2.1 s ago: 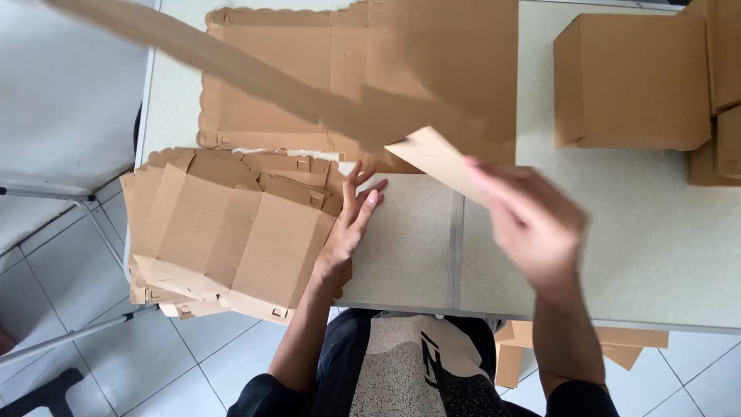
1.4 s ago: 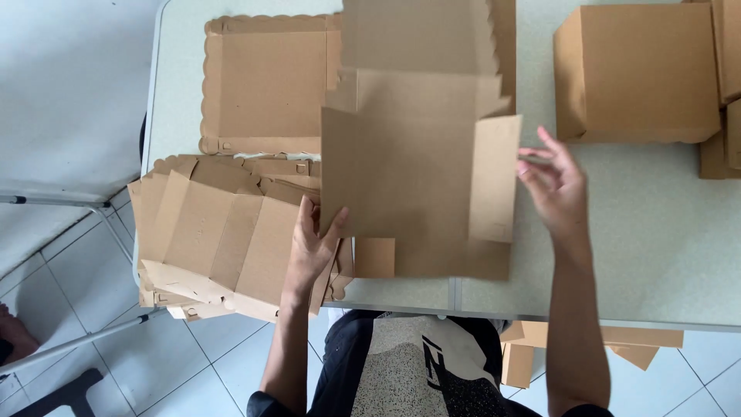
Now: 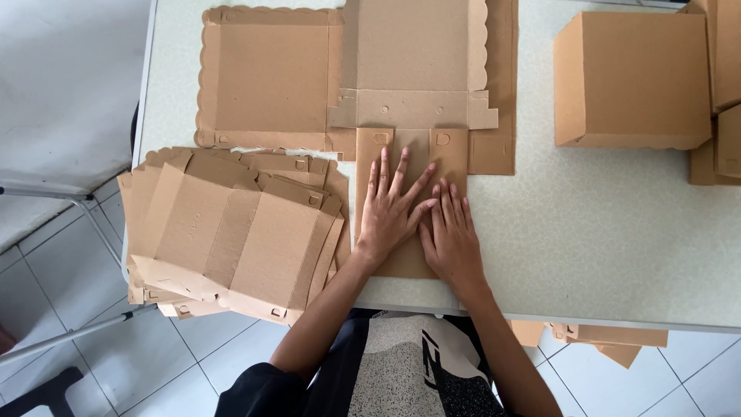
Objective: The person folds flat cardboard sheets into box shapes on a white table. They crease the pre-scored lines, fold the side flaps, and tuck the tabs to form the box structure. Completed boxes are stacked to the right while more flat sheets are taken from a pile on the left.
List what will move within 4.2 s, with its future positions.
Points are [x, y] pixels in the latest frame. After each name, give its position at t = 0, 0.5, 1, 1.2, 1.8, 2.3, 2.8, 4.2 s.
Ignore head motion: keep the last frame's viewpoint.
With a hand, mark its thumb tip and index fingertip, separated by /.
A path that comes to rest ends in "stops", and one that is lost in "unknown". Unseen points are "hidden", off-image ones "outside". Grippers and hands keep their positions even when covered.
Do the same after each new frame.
left hand: [437, 203]/[436, 164] [430, 198]/[435, 164] [428, 199]/[424, 159] [427, 198]/[431, 161] [438, 203]/[435, 165] [440, 242]/[443, 181] [440, 246]/[439, 178] [381, 180]/[376, 153]
right hand: [421, 224]/[434, 188] [427, 207]/[440, 170] [426, 154]/[440, 119] [436, 160]/[439, 126] [448, 223]/[449, 191] [442, 202]/[452, 166] [439, 155]/[454, 123] [371, 243]/[375, 191]

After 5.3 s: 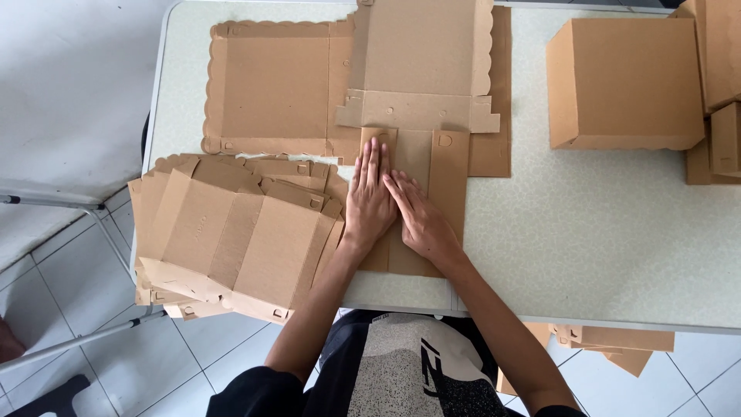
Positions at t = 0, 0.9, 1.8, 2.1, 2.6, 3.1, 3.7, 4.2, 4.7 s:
left hand: [395, 180]/[385, 146] [409, 242]/[395, 203] [395, 177]/[387, 143] [401, 241]/[390, 206] [394, 196]/[387, 162] [410, 189]/[405, 151] [452, 247]/[452, 200] [451, 233]/[451, 195] [450, 232]/[453, 186]
right hand: [410, 210]/[383, 176] [409, 209]/[384, 177] [404, 207]/[389, 172] [398, 204]/[384, 178] [409, 208]/[389, 179] [424, 188]/[414, 160] [443, 172]/[445, 148] [436, 153]/[452, 123] [453, 231]/[462, 196]

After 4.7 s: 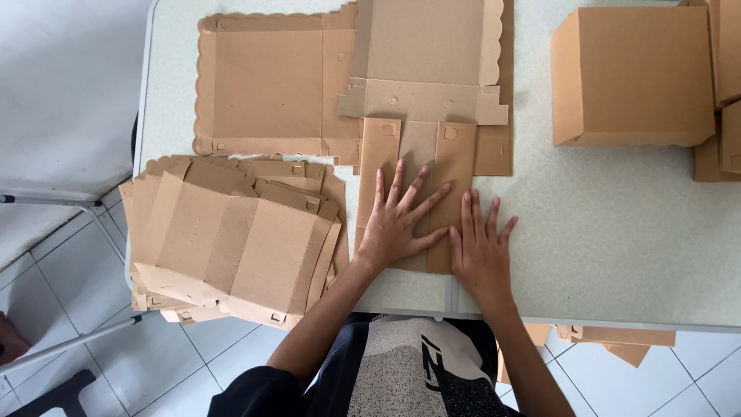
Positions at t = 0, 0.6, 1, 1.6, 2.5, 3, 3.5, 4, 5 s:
brown cardboard box blank with scalloped lid: [420, 120] [421, 121] [419, 120] [418, 122] [424, 156] [418, 150] stops
left hand: [449, 233]/[452, 186] [449, 228]/[454, 186] [448, 225]/[452, 183] [446, 223]/[450, 183] [376, 176]/[348, 144] [401, 169]/[344, 131] [399, 169]/[388, 135] [389, 170]/[380, 137] [380, 186]/[377, 156]
right hand: [452, 232]/[462, 196] [464, 183]/[471, 151] [464, 164]/[473, 133] [448, 253]/[452, 219] [472, 179]/[513, 140] [448, 171]/[449, 143] [444, 171]/[443, 139] [389, 169]/[387, 126] [384, 171]/[381, 132]

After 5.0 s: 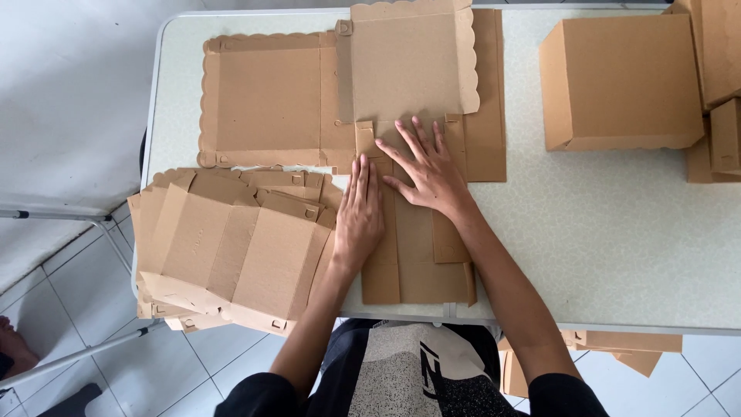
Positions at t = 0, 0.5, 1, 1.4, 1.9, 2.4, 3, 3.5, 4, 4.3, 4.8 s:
left hand: [377, 195]/[374, 166] [372, 179]/[369, 149] [377, 188]/[375, 157] [385, 211]/[381, 180] [413, 168]/[405, 129] [437, 181]/[440, 146] [440, 181]/[444, 146] [440, 180]/[444, 145] [439, 176]/[441, 141] [431, 202]/[432, 169] [401, 240]/[388, 199]
right hand: [381, 180]/[377, 143] [382, 182]/[378, 147] [383, 182]/[377, 144] [385, 181]/[379, 150] [419, 142]/[406, 134] [451, 130]/[446, 126] [456, 180]/[461, 151] [453, 143]/[455, 116] [448, 196]/[450, 166] [447, 203]/[449, 173] [448, 223]/[452, 193]

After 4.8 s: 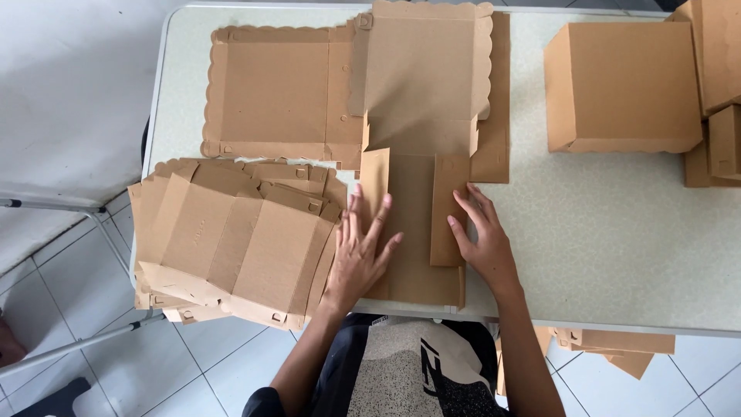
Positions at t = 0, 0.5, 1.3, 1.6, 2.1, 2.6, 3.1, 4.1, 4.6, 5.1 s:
brown cardboard box blank with scalloped lid: [417, 155] [421, 159] [363, 120] [372, 155] [387, 159] [382, 148] [399, 157] [420, 145] [424, 144] [423, 139]
left hand: [403, 236]/[392, 194] [395, 214]/[384, 181] [395, 202]/[356, 164] [428, 215]/[403, 178] [434, 247]/[437, 229] [376, 223]/[378, 221] [420, 221]/[426, 208] [353, 185]/[340, 156] [374, 184]/[372, 157] [394, 170]/[399, 156]
right hand: [450, 220]/[454, 192] [469, 221]/[491, 184] [512, 220]/[539, 179] [487, 212]/[537, 187] [516, 187]/[524, 178] [472, 208]/[482, 177] [436, 203]/[462, 166] [472, 172]/[485, 145] [461, 166]/[478, 133] [409, 168]/[439, 126]

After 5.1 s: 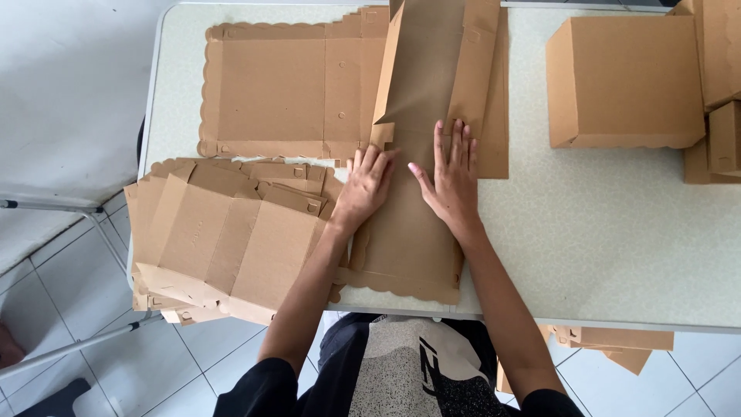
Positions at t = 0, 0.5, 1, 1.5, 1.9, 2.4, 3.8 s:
left hand: [394, 168]/[398, 154] [442, 203]/[442, 155] [450, 202]/[453, 160] [458, 200]/[459, 149] [458, 198]/[460, 146] [457, 198]/[460, 146] [463, 197]/[463, 151]
right hand: [409, 165]/[438, 123] [450, 149]/[467, 116] [448, 152]/[460, 118] [463, 143]/[486, 111] [465, 165]/[465, 139] [457, 221]/[459, 191] [464, 188]/[465, 157]

